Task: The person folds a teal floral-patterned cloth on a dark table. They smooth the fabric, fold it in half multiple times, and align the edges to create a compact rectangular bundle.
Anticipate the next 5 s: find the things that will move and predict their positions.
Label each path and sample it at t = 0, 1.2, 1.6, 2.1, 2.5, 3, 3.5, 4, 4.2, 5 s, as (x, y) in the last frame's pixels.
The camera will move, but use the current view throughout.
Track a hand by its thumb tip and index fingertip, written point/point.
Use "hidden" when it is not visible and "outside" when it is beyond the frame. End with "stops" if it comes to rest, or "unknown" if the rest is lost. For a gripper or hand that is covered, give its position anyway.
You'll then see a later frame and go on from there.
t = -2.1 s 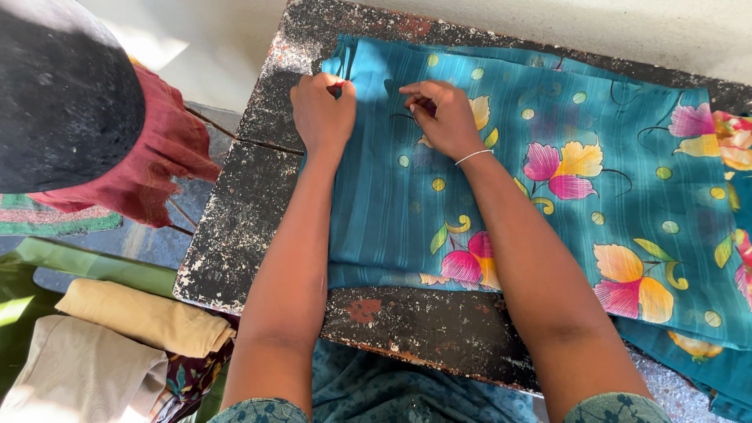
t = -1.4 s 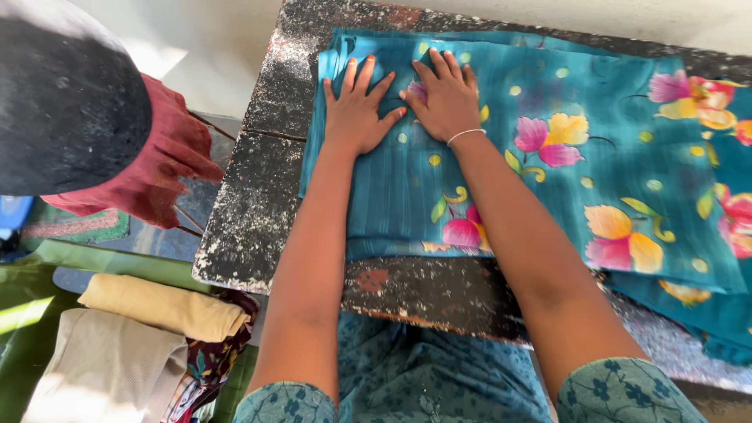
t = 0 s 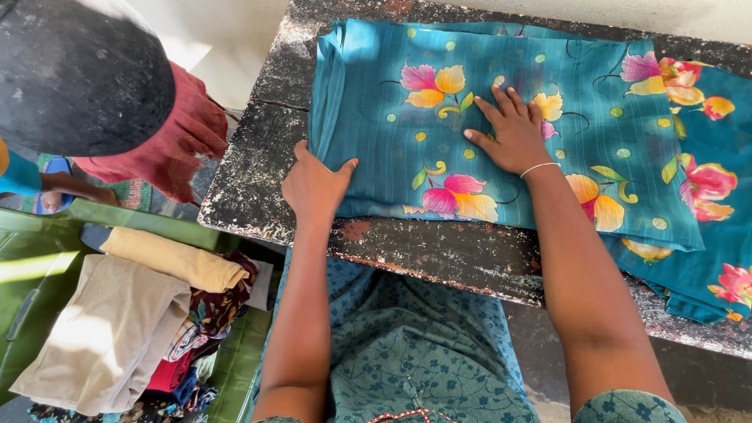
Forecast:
teal striped floral cloth: (499, 129) (545, 136) (542, 138) (540, 139) (545, 137) (544, 137) (543, 146) (510, 137) (464, 142) (441, 149)
left hand: (355, 165)/(299, 145) (481, 154)/(495, 120) (470, 195)/(501, 147) (446, 179)/(456, 127) (434, 168)/(449, 133) (458, 200)/(488, 160) (425, 163)/(399, 133) (371, 133)/(364, 113) (311, 99)/(296, 75) (402, 165)/(411, 118)
right hand: (466, 135)/(477, 100) (505, 92)/(505, 70) (486, 109)/(526, 62) (535, 87)/(531, 87) (523, 91)/(480, 96) (518, 89)/(546, 63) (580, 116)/(605, 102) (617, 173)/(649, 148) (600, 149)/(611, 119) (581, 126)/(594, 119)

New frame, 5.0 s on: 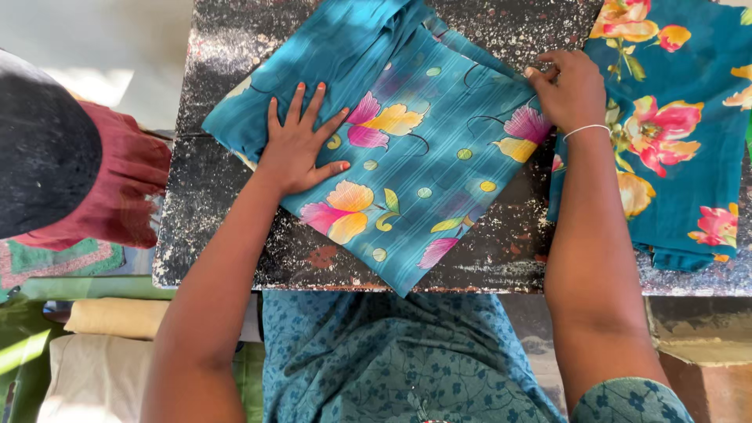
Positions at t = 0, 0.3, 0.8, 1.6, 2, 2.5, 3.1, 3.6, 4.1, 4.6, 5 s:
teal striped floral cloth: (388, 135) (389, 132) (380, 132) (407, 153) (413, 151) (430, 165) (437, 161) (429, 172) stops
left hand: (350, 166)/(345, 112) (349, 195)/(351, 153) (406, 292)/(421, 248) (367, 246)/(371, 231) (403, 286)/(402, 281) (351, 207)/(317, 158) (292, 146)/(290, 124) (332, 204)/(334, 174) (304, 202)/(309, 166) (320, 225)/(327, 179) (324, 240)/(349, 212)
right hand: (528, 73)/(541, 61) (516, 86)/(537, 84) (526, 93)/(527, 68) (584, 32)/(582, 11) (603, 61)/(594, 57) (504, 84)/(487, 66) (434, 86)/(424, 106) (431, 83)/(471, 34) (416, 91)/(411, 53) (466, 86)/(466, 80) (479, 82)/(481, 83)

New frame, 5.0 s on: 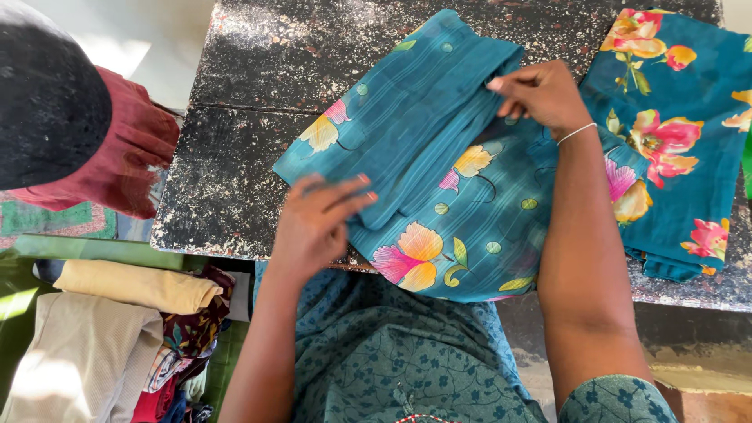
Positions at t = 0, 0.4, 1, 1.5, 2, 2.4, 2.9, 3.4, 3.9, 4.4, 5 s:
teal striped floral cloth: (447, 165) (441, 161) (413, 145) (411, 139) (377, 152) (378, 112) (371, 109) (372, 113) (365, 93) (356, 107) (356, 101)
left hand: (335, 219)/(363, 194) (384, 196)/(357, 149) (336, 183)/(327, 128) (336, 278)/(351, 254) (255, 253)/(268, 229) (254, 73)/(243, 48) (343, 118)/(331, 81) (282, 87)/(259, 44) (392, 82)/(369, 42) (379, 98)/(360, 69) (352, 89)/(349, 73)
right hand: (497, 86)/(498, 88) (515, 86)/(525, 73) (543, 128)/(568, 146) (533, 180)/(563, 150) (560, 204)/(550, 188) (500, 27)/(497, 13) (378, 108)/(385, 70) (457, 76)/(457, 49) (467, 62)/(471, 71) (418, 100)/(428, 66) (404, 103)/(428, 102)

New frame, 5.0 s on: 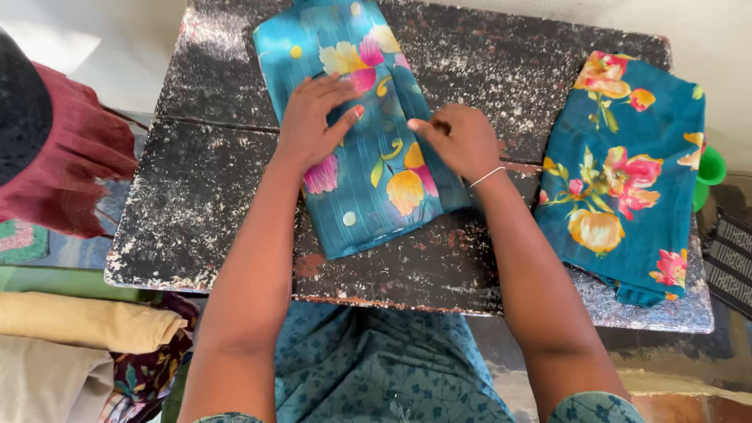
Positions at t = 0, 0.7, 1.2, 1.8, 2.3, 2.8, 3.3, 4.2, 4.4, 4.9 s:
teal striped floral cloth: (362, 127) (365, 135) (360, 139) (365, 154) (364, 154) (358, 165) (356, 163) (357, 153) (369, 171) (389, 188)
left hand: (361, 116)/(356, 98) (354, 151)/(375, 128) (301, 235)/(321, 216) (351, 248)/(372, 224) (349, 236)/(350, 225) (348, 227)/(341, 222) (400, 266)/(397, 232) (373, 246)/(379, 212) (380, 264)/(387, 228) (393, 282)/(394, 238)
right hand: (412, 132)/(434, 132) (437, 146)/(424, 119) (461, 179)/(436, 155) (450, 216)/(429, 181) (447, 211)/(430, 204) (423, 199)/(414, 189) (422, 196)/(415, 189) (403, 239)/(387, 206) (406, 259)/(393, 221) (413, 239)/(394, 207)

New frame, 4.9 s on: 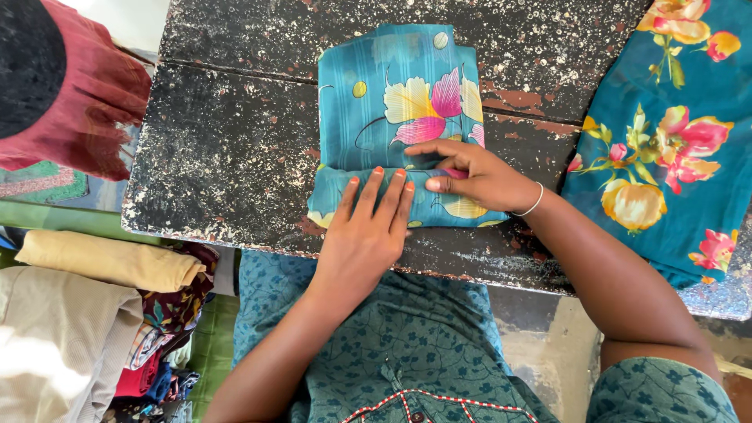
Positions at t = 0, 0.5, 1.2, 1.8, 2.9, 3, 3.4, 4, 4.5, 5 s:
teal striped floral cloth: (402, 132) (402, 127) (424, 139) (446, 130) (458, 147) (458, 144) (464, 149) (440, 189) (437, 123) (403, 135)
left hand: (402, 233)/(404, 186) (400, 223)/(401, 165) (415, 244)/(415, 168) (429, 201)/(415, 140) (463, 144)/(448, 115) (464, 133)/(444, 117) (459, 139)/(444, 110) (396, 256)/(449, 210) (314, 137)/(333, 117) (385, 209)/(394, 160)
right hand: (426, 188)/(408, 154) (407, 220)/(426, 173) (428, 227)/(433, 164) (436, 200)/(461, 154) (466, 167)/(478, 127) (482, 138)/(485, 129) (540, 73)/(514, 102) (456, 154)/(473, 122) (513, 96)/(519, 87) (537, 113)/(528, 70)

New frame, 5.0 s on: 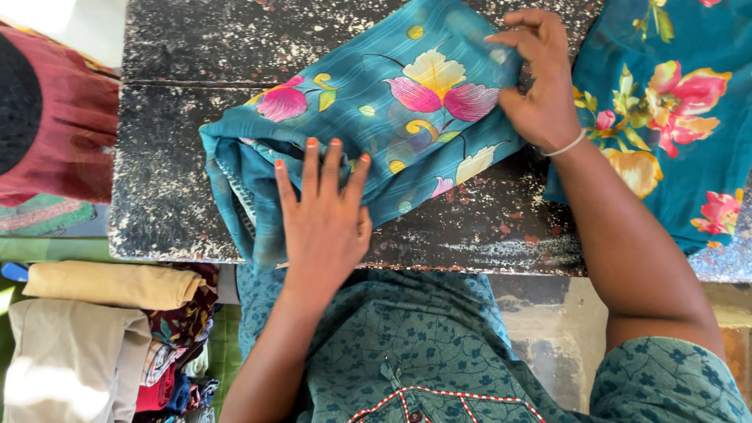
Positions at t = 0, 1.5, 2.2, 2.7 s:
teal striped floral cloth: (370, 129) (349, 139) (348, 116) (342, 77)
left hand: (360, 208)/(362, 157) (378, 201)/(349, 143) (408, 161)/(411, 113) (427, 107)/(408, 50)
right hand: (511, 88)/(494, 43) (392, 183)/(377, 122) (521, 92)/(559, 31) (588, 186)/(591, 150)

